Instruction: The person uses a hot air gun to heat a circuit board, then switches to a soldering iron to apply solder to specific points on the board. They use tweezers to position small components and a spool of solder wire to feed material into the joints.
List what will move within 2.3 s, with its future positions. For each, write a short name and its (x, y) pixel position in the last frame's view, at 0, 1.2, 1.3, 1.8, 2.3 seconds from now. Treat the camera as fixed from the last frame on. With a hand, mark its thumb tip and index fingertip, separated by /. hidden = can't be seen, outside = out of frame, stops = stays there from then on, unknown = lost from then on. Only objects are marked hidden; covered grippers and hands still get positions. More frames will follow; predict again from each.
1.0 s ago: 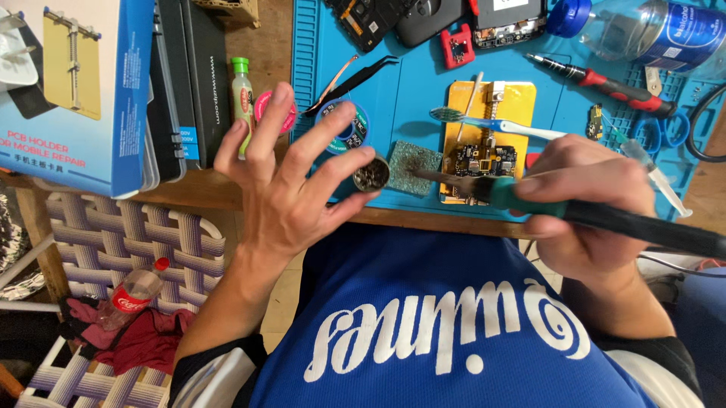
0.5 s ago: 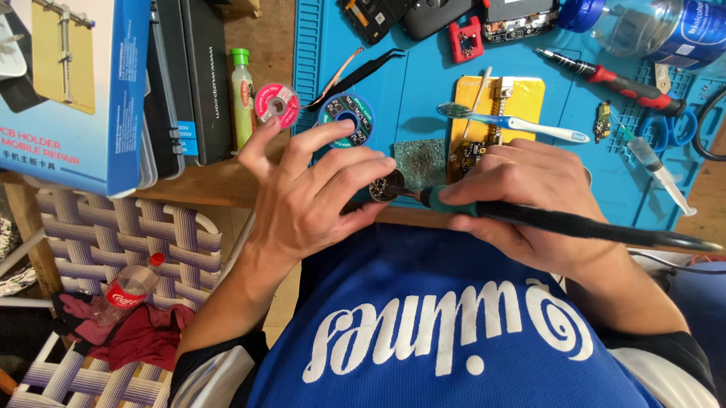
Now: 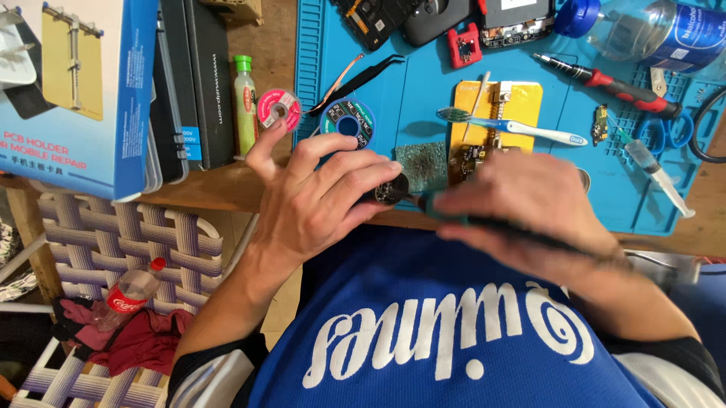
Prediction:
black and green soldering iron: (535, 237) (569, 211) (571, 212) (574, 211) (558, 218)
small round tin of tip cleaner: (390, 188) (404, 184) (405, 185) (408, 179) (399, 177)
left hand: (394, 194)/(394, 164) (408, 200)/(405, 160) (408, 200)/(407, 160) (407, 190)/(393, 142) (400, 183)/(393, 150)
right hand: (433, 230)/(438, 204) (488, 214)/(480, 194) (490, 216)/(482, 194) (488, 207)/(481, 188) (455, 214)/(463, 189)

